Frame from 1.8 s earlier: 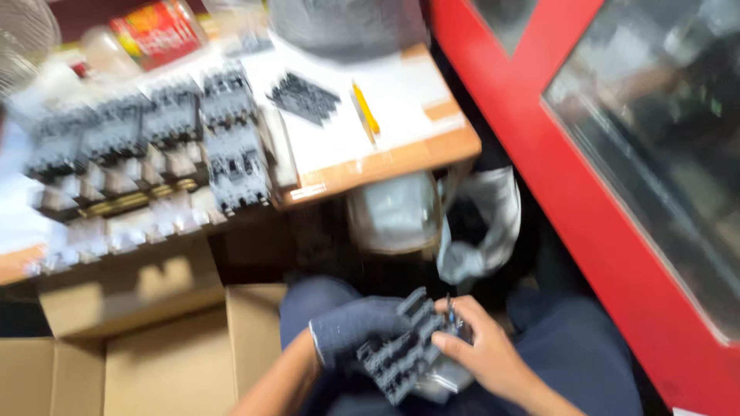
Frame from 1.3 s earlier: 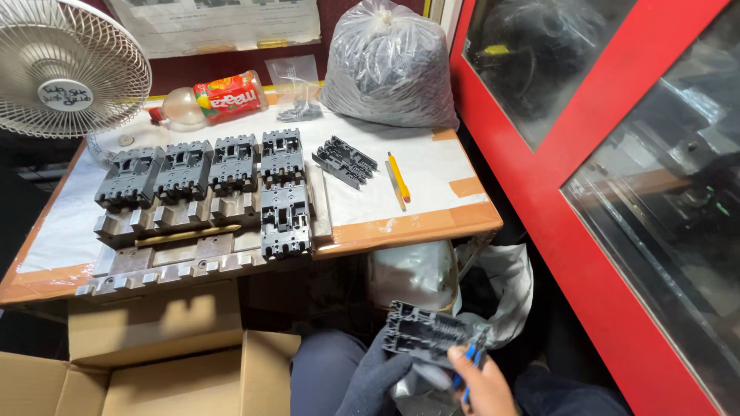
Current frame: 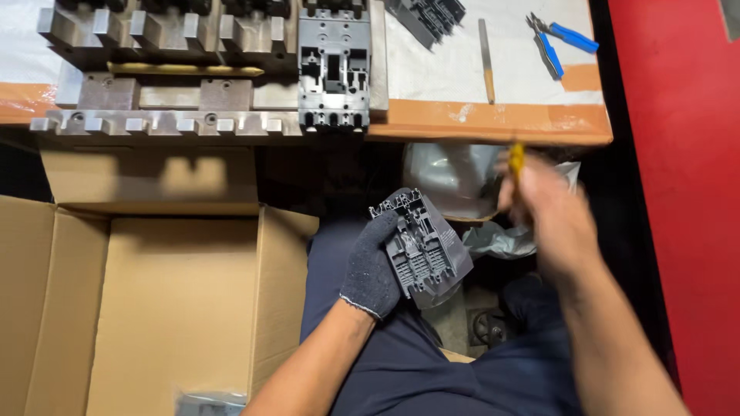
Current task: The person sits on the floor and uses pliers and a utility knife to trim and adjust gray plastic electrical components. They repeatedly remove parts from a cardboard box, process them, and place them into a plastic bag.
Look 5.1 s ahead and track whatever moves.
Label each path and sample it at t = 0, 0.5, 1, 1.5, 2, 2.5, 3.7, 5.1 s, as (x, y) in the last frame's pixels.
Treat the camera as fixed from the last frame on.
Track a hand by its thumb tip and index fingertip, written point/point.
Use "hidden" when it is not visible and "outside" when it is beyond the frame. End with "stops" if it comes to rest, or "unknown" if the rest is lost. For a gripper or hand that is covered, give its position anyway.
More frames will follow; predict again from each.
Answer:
gray plastic breaker housing: (416, 245) (448, 263) (446, 266) (446, 265) (444, 263) (442, 255) (447, 257) (496, 317)
yellow utility knife: (516, 162) (486, 336) (476, 334) (474, 332) (471, 329) (471, 320) (564, 207) (549, 110)
clear plastic bag: (451, 254) (489, 252) (485, 262) (483, 260) (481, 260) (470, 253) (478, 251) (549, 300)
left hand: (391, 219)/(412, 208) (425, 234)/(441, 210) (428, 236)/(438, 213) (429, 238)/(435, 213) (426, 239)/(429, 211) (420, 234)/(417, 211) (424, 233)/(431, 206) (490, 304)/(508, 270)
right hand: (525, 178)/(503, 171) (470, 338)/(464, 324) (443, 332)/(469, 332) (444, 327)/(470, 332) (442, 324)/(472, 332) (446, 313)/(472, 329) (550, 226)/(541, 218) (582, 303)/(575, 283)

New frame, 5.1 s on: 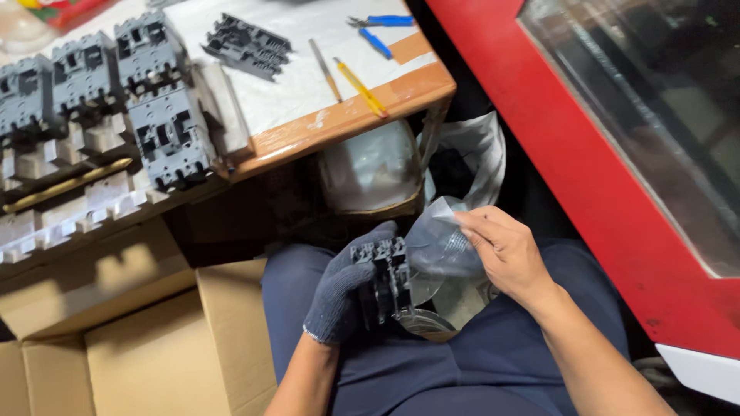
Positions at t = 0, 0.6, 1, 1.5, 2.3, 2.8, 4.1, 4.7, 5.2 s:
gray plastic breaker housing: (385, 277) (398, 279) (388, 266) (397, 258) (389, 272) (398, 264) (427, 274) (417, 316) (287, 352)
clear plastic bag: (442, 243) (428, 248) (427, 271) (431, 249) (458, 227) (430, 239) (432, 277) (419, 317) (282, 351)
left hand: (365, 268)/(389, 233) (382, 271)/(402, 240) (361, 242)/(373, 224) (366, 240)/(372, 224) (376, 289)/(382, 263) (385, 273)/(388, 237) (446, 298)/(422, 260) (379, 298)/(374, 271) (317, 378)/(297, 340)
right hand: (466, 232)/(455, 219) (457, 254)/(442, 249) (433, 257)/(428, 264) (440, 244)/(430, 254) (469, 236)/(451, 245) (433, 256)/(422, 284) (453, 277)/(464, 285) (453, 286)/(411, 295) (366, 360)/(337, 294)

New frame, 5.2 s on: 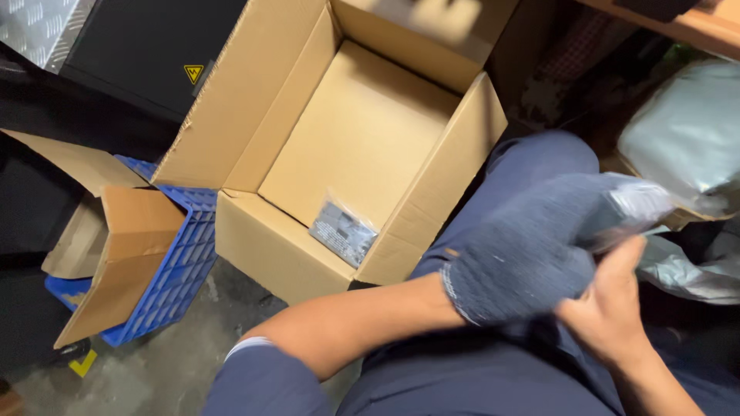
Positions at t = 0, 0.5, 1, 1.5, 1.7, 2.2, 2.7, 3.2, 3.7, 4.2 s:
gray plastic breaker housing: (619, 214) (399, 147) outside outside outside outside stops
clear plastic bag: (627, 208) (403, 143) outside outside outside outside stops
gray plastic breaker housing: outside outside outside outside outside outside (605, 209) (593, 203) (590, 202) (613, 215)
left hand: (577, 255)/(600, 214) (392, 133)/(394, 100) outside outside outside outside (592, 174)/(595, 178) (577, 175)/(573, 172) (569, 176)/(567, 169) (588, 194)/(595, 200)
right hand: (547, 284)/(598, 220) (530, 279)/(526, 257) (542, 282)/(544, 260) (706, 155)/(713, 145) outside outside (685, 215)/(707, 178) (638, 158)/(685, 157) (709, 180)/(728, 169) (691, 248)/(702, 235)

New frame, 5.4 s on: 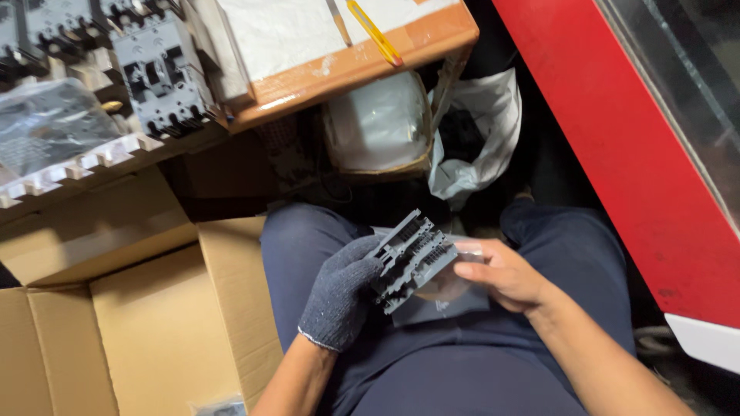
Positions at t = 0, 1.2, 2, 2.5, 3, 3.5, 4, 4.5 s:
gray plastic breaker housing: (413, 262) (422, 280) (413, 270) (412, 278) (414, 278) (425, 247) (427, 306) (355, 68)
clear plastic bag: (445, 287) (460, 224) (453, 229) (443, 243) (435, 230) (421, 246) (410, 330) (344, 64)
left hand: (376, 262)/(395, 243) (393, 271)/(388, 238) (401, 271)/(372, 218) (386, 277)/(391, 229) (393, 276)/(390, 227) (395, 260)/(388, 228) (425, 267)/(432, 238) (359, 90)/(348, 62)
right hand: (460, 267)/(435, 258) (480, 222)/(460, 234) (466, 238)/(442, 230) (457, 251)/(442, 263) (434, 258)/(448, 259) (446, 240)/(458, 253) (478, 247)/(451, 232) (363, 123)/(382, 70)

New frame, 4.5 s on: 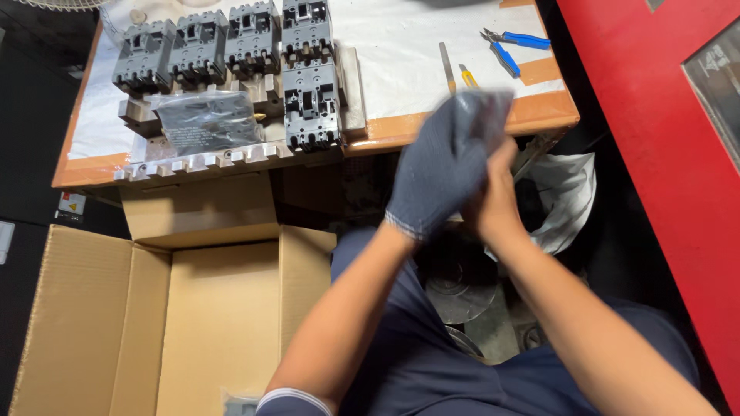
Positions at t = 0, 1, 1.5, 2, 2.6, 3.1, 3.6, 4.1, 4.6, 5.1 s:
gray plastic breaker housing: (480, 125) hidden hidden (367, 66) hidden hidden hidden hidden hidden hidden
clear plastic bag: (482, 121) hidden hidden (362, 72) (362, 72) (362, 72) (362, 72) (362, 72) hidden hidden
bagged gray component: (240, 407) (303, 389) (256, 376) (423, 76) hidden hidden hidden hidden hidden hidden
cardboard divider sheet: (222, 329) (222, 329) (222, 329) (252, 351) (232, 367) (306, 194) hidden hidden hidden hidden
bagged gray component: hidden hidden hidden hidden (234, 288) (234, 288) (234, 288) (224, 275) (324, 265) (377, 296)
left hand: (469, 141)/(463, 117) (284, 399)/(271, 350) (220, 383)/(233, 352) (256, 278)/(244, 264) (152, 329)/(162, 310) (82, 235)/(78, 214) (271, 283)/(256, 277) (277, 272)/(271, 271) (380, 334)/(384, 304) (377, 315)/(370, 285)
right hand: (461, 168)/(488, 129) (455, 278)/(439, 267) (281, 389)/(255, 339) (450, 96)/(443, 75) (374, 157)/(375, 95) (386, 185)/(393, 139) unknown

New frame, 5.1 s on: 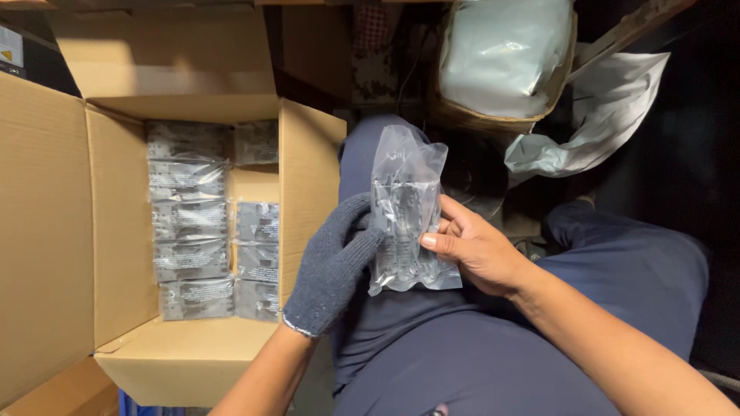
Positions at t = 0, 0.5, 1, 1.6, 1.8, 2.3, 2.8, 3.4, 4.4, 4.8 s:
bagged gray component: (408, 220) (408, 216) (407, 211) (401, 206) (400, 206) (395, 208) (395, 208) (392, 209) (395, 227) (392, 232)
left hand: (378, 235)/(372, 199) (383, 230)/(382, 199) (376, 223)/(380, 198) (372, 226)/(375, 197) (374, 229)/(377, 195) (376, 229)/(382, 196) (377, 226)/(383, 194) (381, 226)/(387, 191) (400, 230)/(422, 206) (401, 241)/(425, 204)
right hand: (425, 237)/(411, 194) (429, 236)/(410, 194) (433, 238)/(418, 198) (430, 246)/(418, 197) (430, 247)/(416, 196) (429, 247)/(416, 199) (429, 246)/(418, 198) (439, 248)/(429, 203) (466, 239)/(457, 207) (468, 245)/(453, 213)

